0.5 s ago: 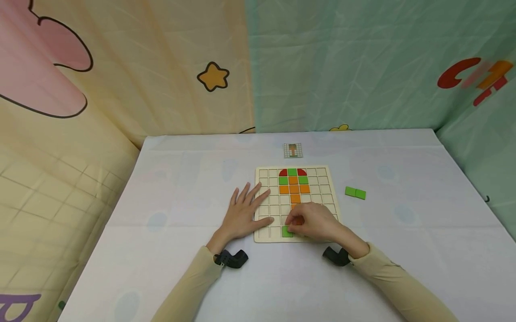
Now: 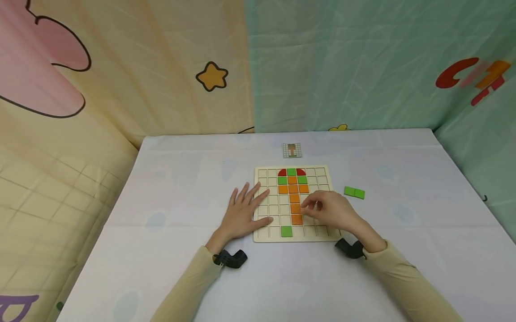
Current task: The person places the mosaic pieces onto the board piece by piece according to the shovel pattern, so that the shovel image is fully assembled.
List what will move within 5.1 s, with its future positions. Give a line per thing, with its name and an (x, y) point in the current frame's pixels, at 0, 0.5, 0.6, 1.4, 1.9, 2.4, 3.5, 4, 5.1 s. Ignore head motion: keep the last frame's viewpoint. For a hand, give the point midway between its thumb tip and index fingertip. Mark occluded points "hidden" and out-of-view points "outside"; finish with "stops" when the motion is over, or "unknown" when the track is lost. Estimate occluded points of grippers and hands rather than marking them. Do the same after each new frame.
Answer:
green square tile: (349, 191) (349, 191) (349, 191) (349, 191) (349, 191) (348, 191) (313, 213) (302, 226) (298, 232)
right hand: (301, 213) (331, 195) (335, 193) (347, 193) (348, 194) (348, 193) (314, 215) (303, 226) (299, 232)

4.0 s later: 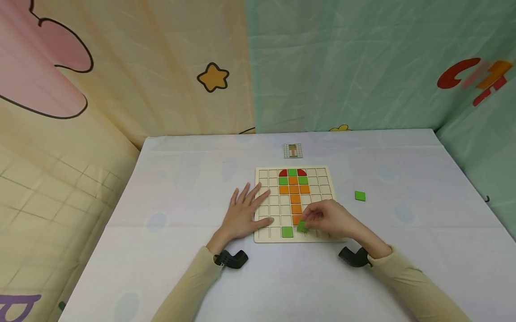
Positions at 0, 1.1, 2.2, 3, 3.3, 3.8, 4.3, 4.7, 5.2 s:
green square tile: (360, 196) (360, 196) (360, 196) (361, 195) (361, 195) (360, 197) (359, 198) (357, 197) (342, 202)
right hand: (303, 226) (300, 232) (340, 195) (357, 196) (359, 198) (359, 201) (359, 201) (357, 199) (343, 204)

